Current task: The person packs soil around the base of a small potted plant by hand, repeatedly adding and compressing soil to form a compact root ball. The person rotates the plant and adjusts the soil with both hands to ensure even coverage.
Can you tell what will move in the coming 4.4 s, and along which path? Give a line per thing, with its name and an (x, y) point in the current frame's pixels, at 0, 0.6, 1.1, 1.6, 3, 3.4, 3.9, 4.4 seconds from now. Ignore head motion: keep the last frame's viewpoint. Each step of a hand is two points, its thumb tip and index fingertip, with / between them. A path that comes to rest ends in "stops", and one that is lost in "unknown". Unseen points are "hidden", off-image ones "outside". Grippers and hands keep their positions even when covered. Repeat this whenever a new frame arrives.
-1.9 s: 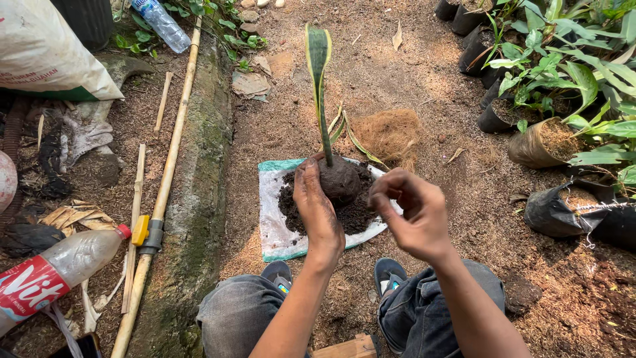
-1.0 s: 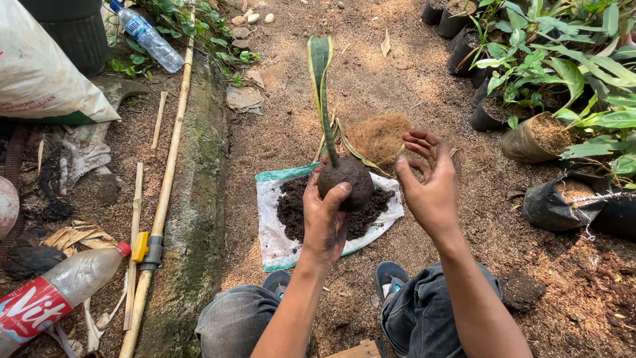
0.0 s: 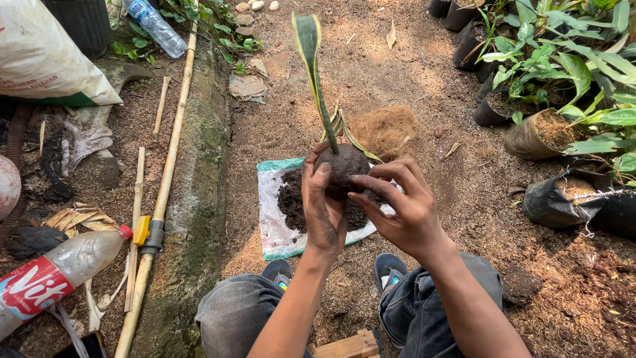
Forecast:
snake plant with soil root ball: (343, 167) (337, 166) (327, 168) (333, 165) (364, 189) (354, 184) (368, 187) (389, 178)
left hand: (322, 168)/(327, 143) (351, 166)/(323, 149) (343, 165)/(311, 151) (327, 161)/(310, 146) (335, 167)/(346, 138) (317, 165)/(346, 149) (342, 160)/(368, 146) (358, 161)/(376, 165)
right hand: (354, 198)/(356, 178) (369, 175)/(373, 168) (363, 172)/(364, 169) (376, 166)/(407, 121) (342, 201)/(358, 163) (338, 191)/(351, 164) (347, 197)/(353, 162) (381, 174)/(377, 170)

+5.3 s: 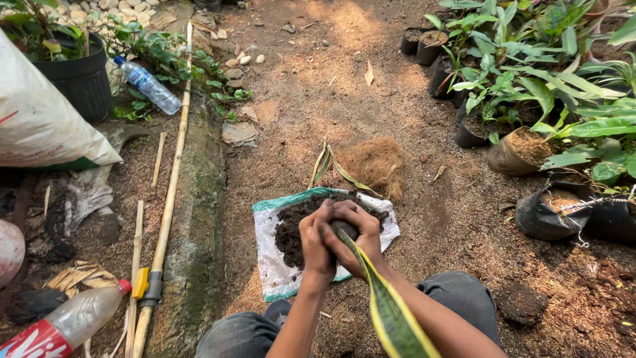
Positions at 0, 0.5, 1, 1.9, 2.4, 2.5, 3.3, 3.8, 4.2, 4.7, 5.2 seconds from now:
snake plant with soil root ball: (343, 231) (335, 215) (336, 236) (338, 229) (341, 233) (342, 231) (328, 220) (328, 227) (324, 224) (326, 229) (335, 211)
left hand: (323, 206)/(343, 209) (300, 210)/(314, 186) (308, 208)/(327, 185) (308, 211)/(324, 193) (317, 211)/(335, 215) (317, 205)/(331, 211) (292, 195)/(319, 194) (300, 199)/(323, 201) (305, 199)/(323, 195) (299, 196)/(327, 195) (345, 215)/(333, 179)
right hand: (321, 228)/(326, 215) (336, 206)/(334, 197) (312, 251)/(310, 207) (319, 231)/(317, 207) (318, 224)/(318, 226) (321, 218)/(319, 220) (331, 212)/(324, 197) (333, 221)/(325, 203) (330, 244)/(323, 213) (326, 251)/(321, 218) (335, 227)/(338, 190)

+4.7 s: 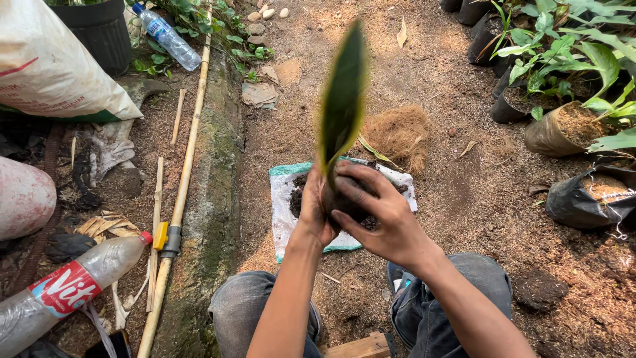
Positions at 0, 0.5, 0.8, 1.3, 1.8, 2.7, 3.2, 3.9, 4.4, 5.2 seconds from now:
snake plant with soil root ball: (342, 195) (352, 176) (362, 185) (350, 187) (335, 194) (249, 156) (253, 157) (298, 178) (336, 180) (341, 184)
left hand: (316, 159)/(345, 160) (362, 181)/(353, 143) (353, 172)/(359, 157) (333, 174)/(340, 169) (323, 184)/(323, 172) (225, 154)/(233, 152) (210, 151)/(210, 143) (284, 152)/(290, 144) (322, 154)/(333, 157) (328, 159)/(338, 160)
right hand: (339, 217)/(337, 182) (351, 193)/(357, 154) (349, 200)/(352, 163) (339, 215)/(357, 151) (327, 222)/(338, 167) (306, 200)/(312, 189) (297, 185)/(304, 180) (363, 101)/(358, 103) (353, 155)/(351, 147) (348, 165)/(349, 159)

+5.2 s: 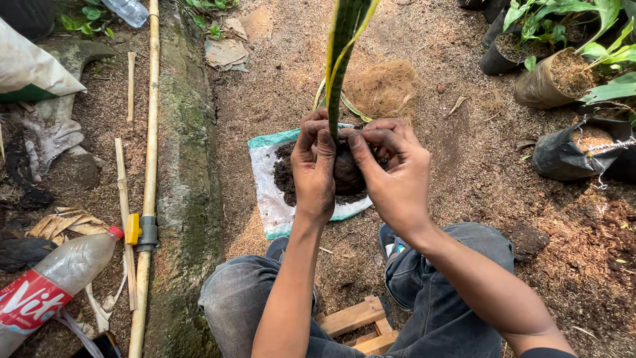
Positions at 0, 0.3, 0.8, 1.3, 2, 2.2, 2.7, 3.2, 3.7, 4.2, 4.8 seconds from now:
snake plant with soil root ball: (345, 166) (348, 167) (351, 170) (342, 176) (337, 178) (335, 179) (332, 179) (343, 185) (347, 190) (344, 191) (336, 188)
left hand: (328, 135)/(339, 135) (333, 136)/(342, 135) (333, 139)/(341, 136) (323, 139)/(333, 137) (318, 142)/(328, 141) (316, 144)/(328, 142) (312, 150)/(323, 145) (313, 162)/(321, 155) (325, 165)/(334, 160) (325, 164)/(334, 157) (326, 152)/(335, 152)
right hand: (354, 142)/(354, 134) (357, 141)/(359, 139) (354, 149)/(357, 138) (355, 162)/(345, 146) (346, 176)/(340, 152) (341, 177)/(337, 156) (338, 185)/(334, 168) (340, 191)/(342, 157) (339, 196)/(347, 164) (336, 193)/(346, 167) (342, 184)/(342, 167)

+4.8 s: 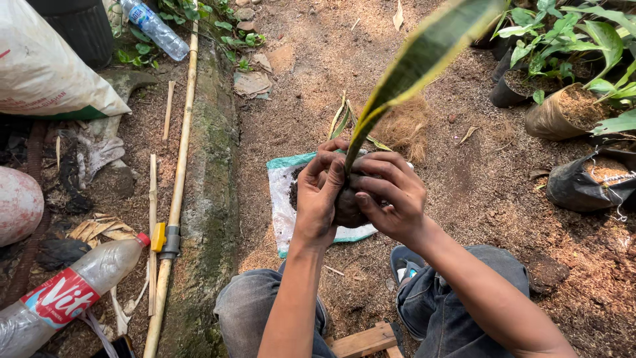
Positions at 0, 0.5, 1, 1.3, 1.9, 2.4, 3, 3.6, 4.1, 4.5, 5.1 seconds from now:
snake plant with soil root ball: (348, 197) (342, 197) (354, 202) (354, 206) (369, 217) (363, 211) (336, 188) (226, 150) (208, 129) (211, 114) (249, 80)
left hand: (339, 165)/(348, 166) (325, 164)/(337, 138) (342, 178)/(328, 135) (342, 181)/(329, 138) (357, 193)/(328, 147) (325, 182)/(331, 159) (305, 174)/(326, 160) (189, 147)/(211, 133) (176, 121)/(197, 112) (178, 104)/(200, 96) (222, 55)/(250, 50)
right hand: (354, 194)/(354, 179) (357, 206)/(347, 184) (366, 199)/(360, 175) (367, 201)/(355, 182) (393, 212)/(374, 190) (393, 214)/(370, 189) (400, 177)/(375, 148) (324, 195)/(324, 189) (311, 175)/(319, 176) (313, 172)/(320, 172) (315, 152)/(321, 153)

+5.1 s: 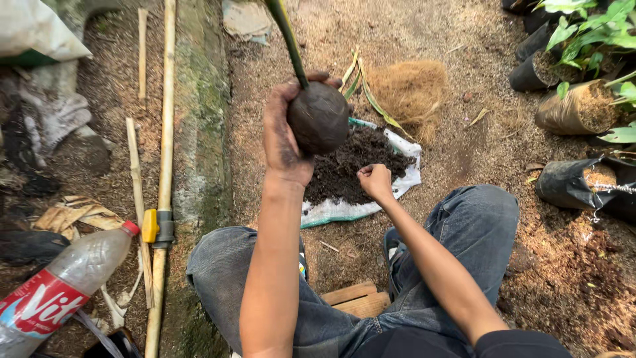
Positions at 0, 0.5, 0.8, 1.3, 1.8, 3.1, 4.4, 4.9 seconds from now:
snake plant with soil root ball: (318, 117) (344, 134) (370, 141) (389, 142) (396, 149) (441, 163) (437, 172) (440, 173)
left hand: (288, 84)/(321, 74) (307, 92)/(342, 96) (357, 103)/(373, 109) (379, 113)/(392, 116) (384, 121)/(397, 121) (445, 159)/(440, 142) (435, 156)/(438, 132) (447, 173)/(451, 134)
right hand: (350, 163)/(354, 163) (383, 141)/(382, 135) (389, 146)/(388, 140) (430, 123)/(432, 110) (410, 135)/(417, 131) (458, 170)/(460, 152) (448, 163)/(457, 138) (464, 167)/(459, 150)

